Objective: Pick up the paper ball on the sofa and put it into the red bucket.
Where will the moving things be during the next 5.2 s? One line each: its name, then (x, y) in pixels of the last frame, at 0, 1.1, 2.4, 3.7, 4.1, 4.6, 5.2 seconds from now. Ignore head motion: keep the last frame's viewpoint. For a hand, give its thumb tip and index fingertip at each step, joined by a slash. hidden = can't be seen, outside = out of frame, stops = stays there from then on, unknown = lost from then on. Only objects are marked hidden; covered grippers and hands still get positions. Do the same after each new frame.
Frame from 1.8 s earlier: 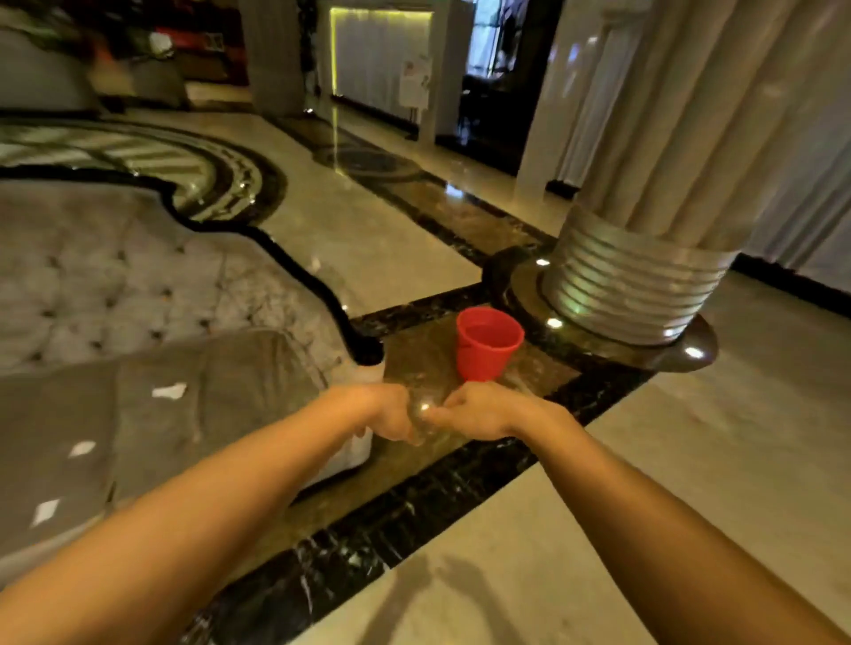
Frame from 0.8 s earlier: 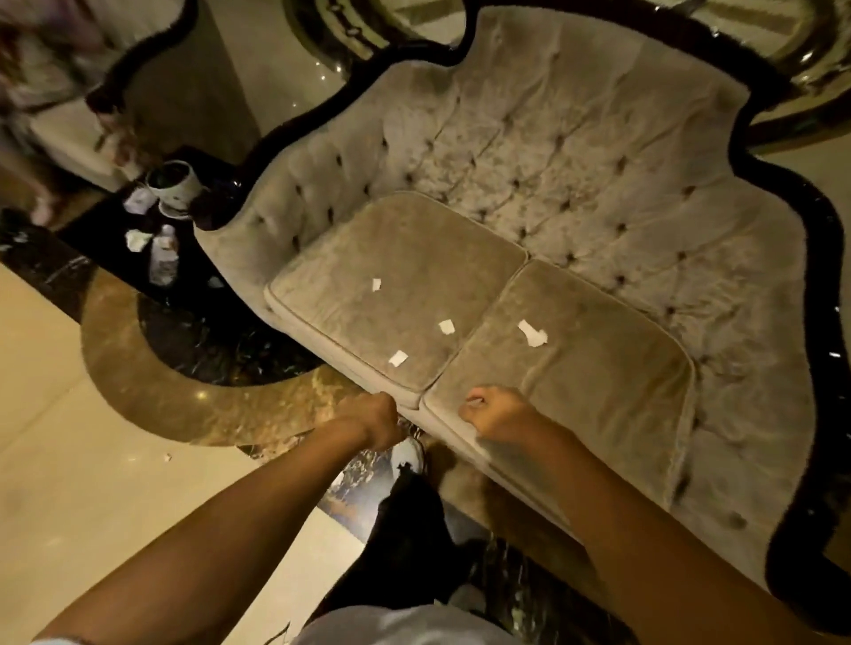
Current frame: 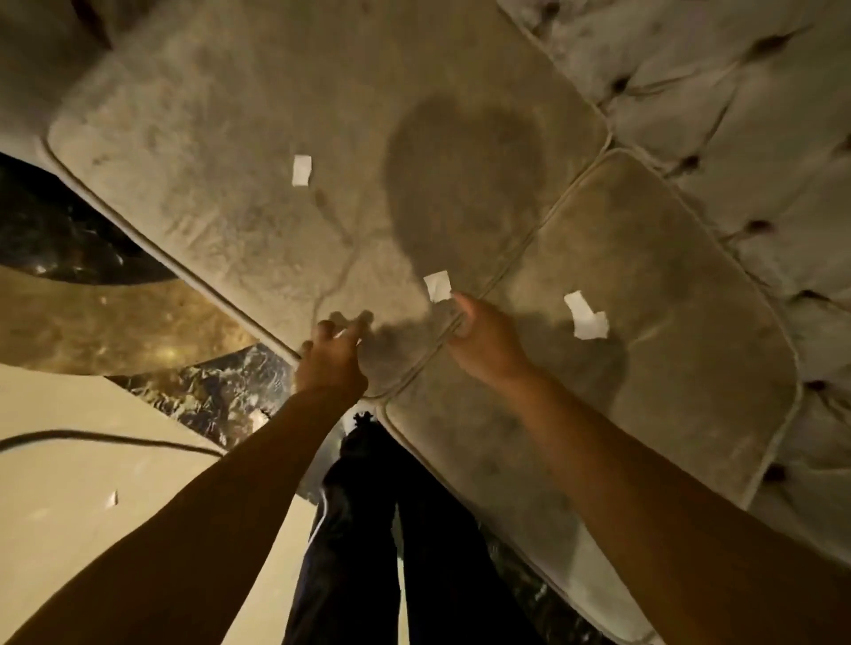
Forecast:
left hand: (346, 377)/(368, 322) outside outside outside outside outside outside
right hand: (443, 332)/(448, 298) outside outside outside outside outside outside

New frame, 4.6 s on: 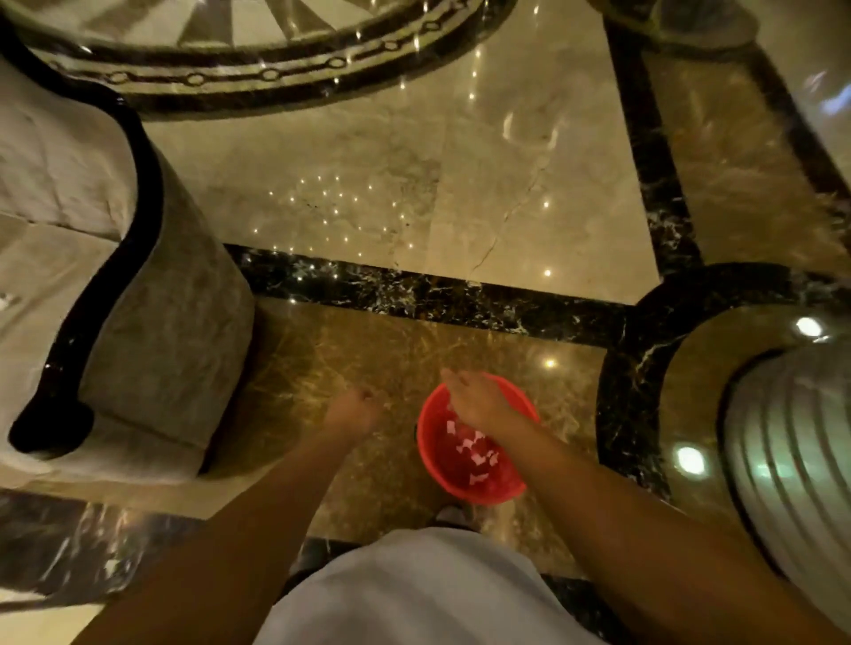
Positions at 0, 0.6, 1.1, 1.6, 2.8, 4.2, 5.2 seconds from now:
left hand: (384, 392)/(379, 409) outside outside outside outside outside outside
right hand: (445, 368)/(447, 387) outside outside outside outside outside outside

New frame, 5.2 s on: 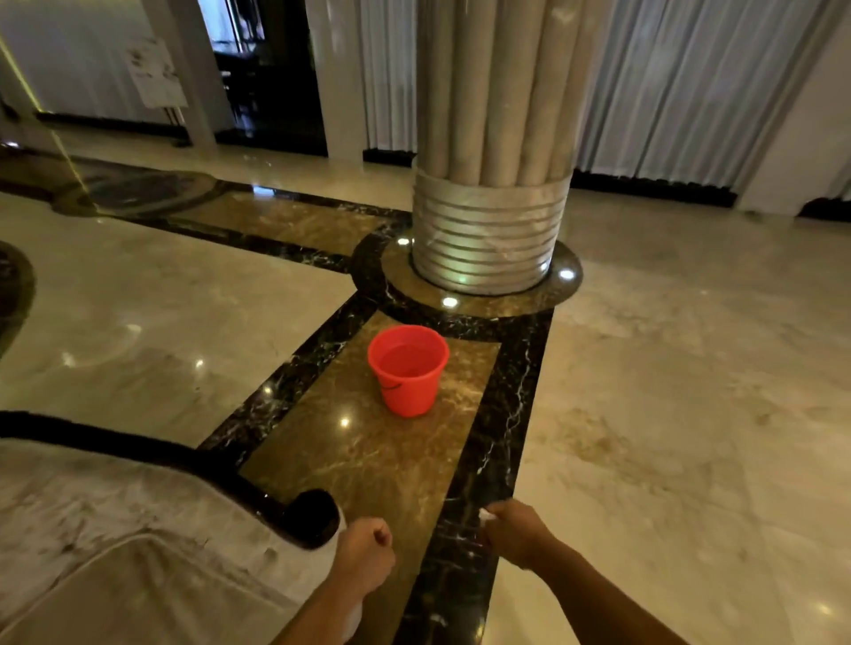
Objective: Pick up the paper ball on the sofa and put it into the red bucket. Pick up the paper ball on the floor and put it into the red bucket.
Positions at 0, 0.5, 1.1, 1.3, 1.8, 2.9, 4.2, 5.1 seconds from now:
long torn white paper scrap: (485, 515) (541, 353) (463, 284) (450, 268) (429, 268) hidden hidden hidden
left hand: (375, 553)/(387, 553) (464, 371)/(475, 365) (435, 289)/(443, 286) (427, 273)/(433, 266) (405, 264)/(399, 272) (539, 435)/(537, 432) outside outside
right hand: (480, 518)/(482, 540) (539, 354)/(544, 358) (460, 277)/(463, 289) (446, 262)/(452, 271) (417, 252)/(421, 263) (478, 399)/(481, 395) outside outside

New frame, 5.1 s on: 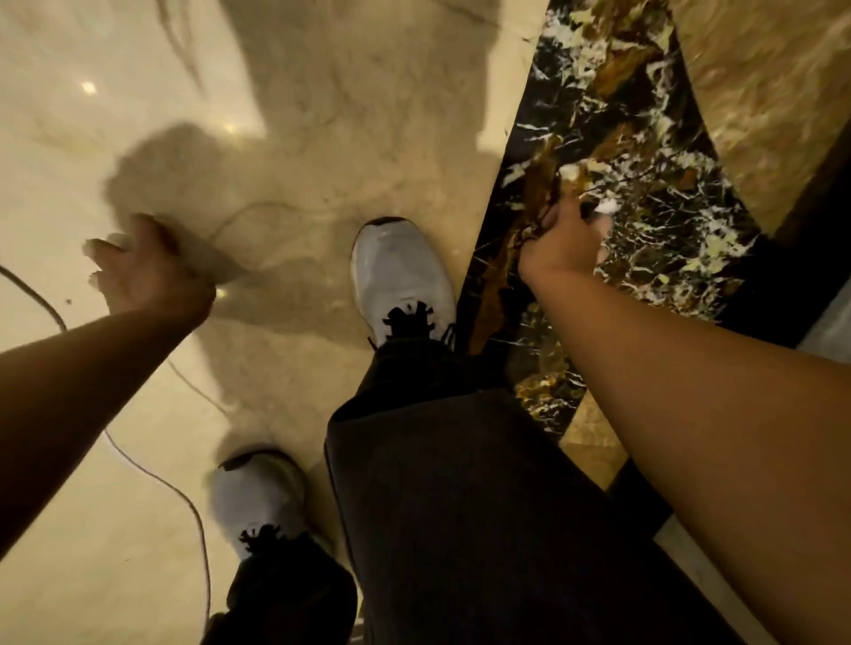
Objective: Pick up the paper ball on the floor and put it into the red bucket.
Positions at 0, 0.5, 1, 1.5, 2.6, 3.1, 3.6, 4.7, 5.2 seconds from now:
crumpled white paper piece: (605, 207) (500, 356) hidden hidden hidden outside hidden hidden hidden
left hand: (199, 278)/(166, 248) (104, 380)/(117, 374) unknown
right hand: (540, 236)/(542, 221) (535, 309)/(510, 306) unknown

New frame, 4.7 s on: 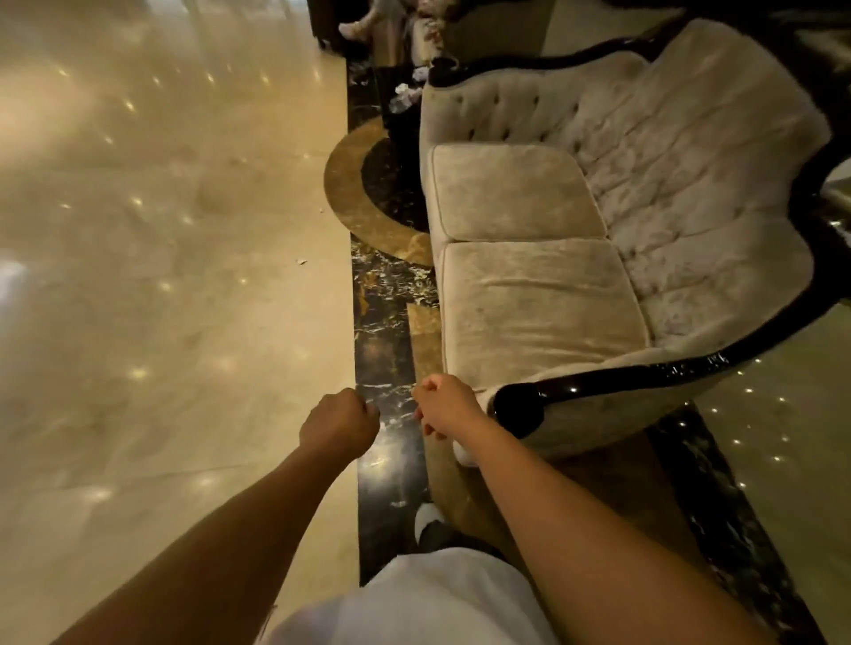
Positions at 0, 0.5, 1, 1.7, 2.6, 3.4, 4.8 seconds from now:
left hand: (373, 404)/(363, 426) (329, 298)/(323, 310) (305, 168)/(300, 178) (284, 106)/(286, 112) (293, 218)/(288, 220) (302, 238)/(303, 234) (113, 154)/(121, 143)
right hand: (416, 389)/(412, 397) (398, 261)/(397, 268) (361, 141)/(361, 149) (311, 87)/(313, 95) (301, 187)/(303, 187) (315, 205)/(319, 210) (68, 126)/(72, 119)

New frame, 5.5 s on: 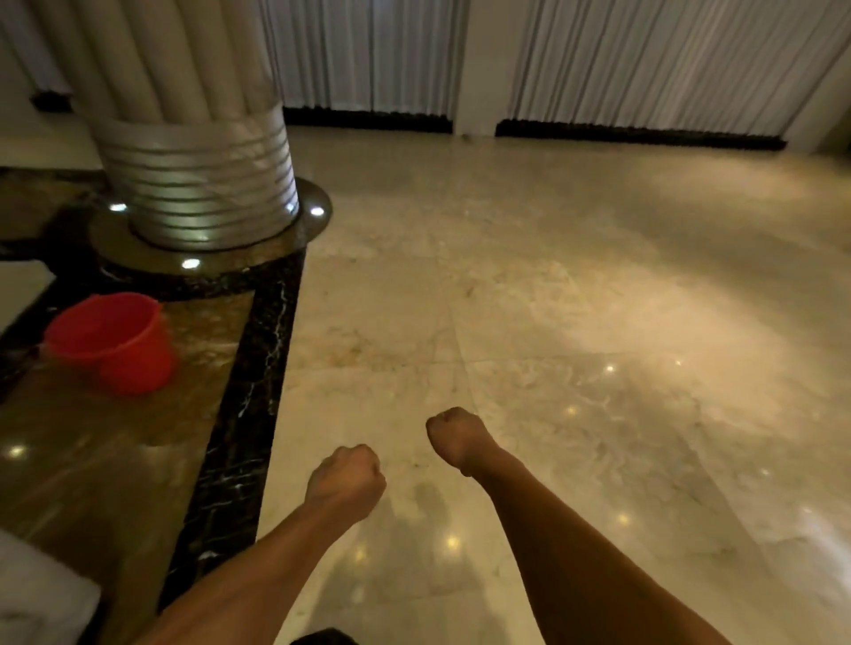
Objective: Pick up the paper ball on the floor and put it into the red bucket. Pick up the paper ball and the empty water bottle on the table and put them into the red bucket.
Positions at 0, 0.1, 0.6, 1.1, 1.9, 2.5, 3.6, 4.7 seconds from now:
left hand: (367, 469)/(372, 472) (355, 431)/(363, 439) (274, 298)/(282, 304) (194, 246)/(196, 245) (16, 214)/(29, 229) outside outside outside
right hand: (439, 424)/(435, 445) (424, 393)/(429, 408) (323, 265)/(322, 266) (209, 210)/(216, 222) (37, 194)/(51, 199) outside/(18, 201) outside outside

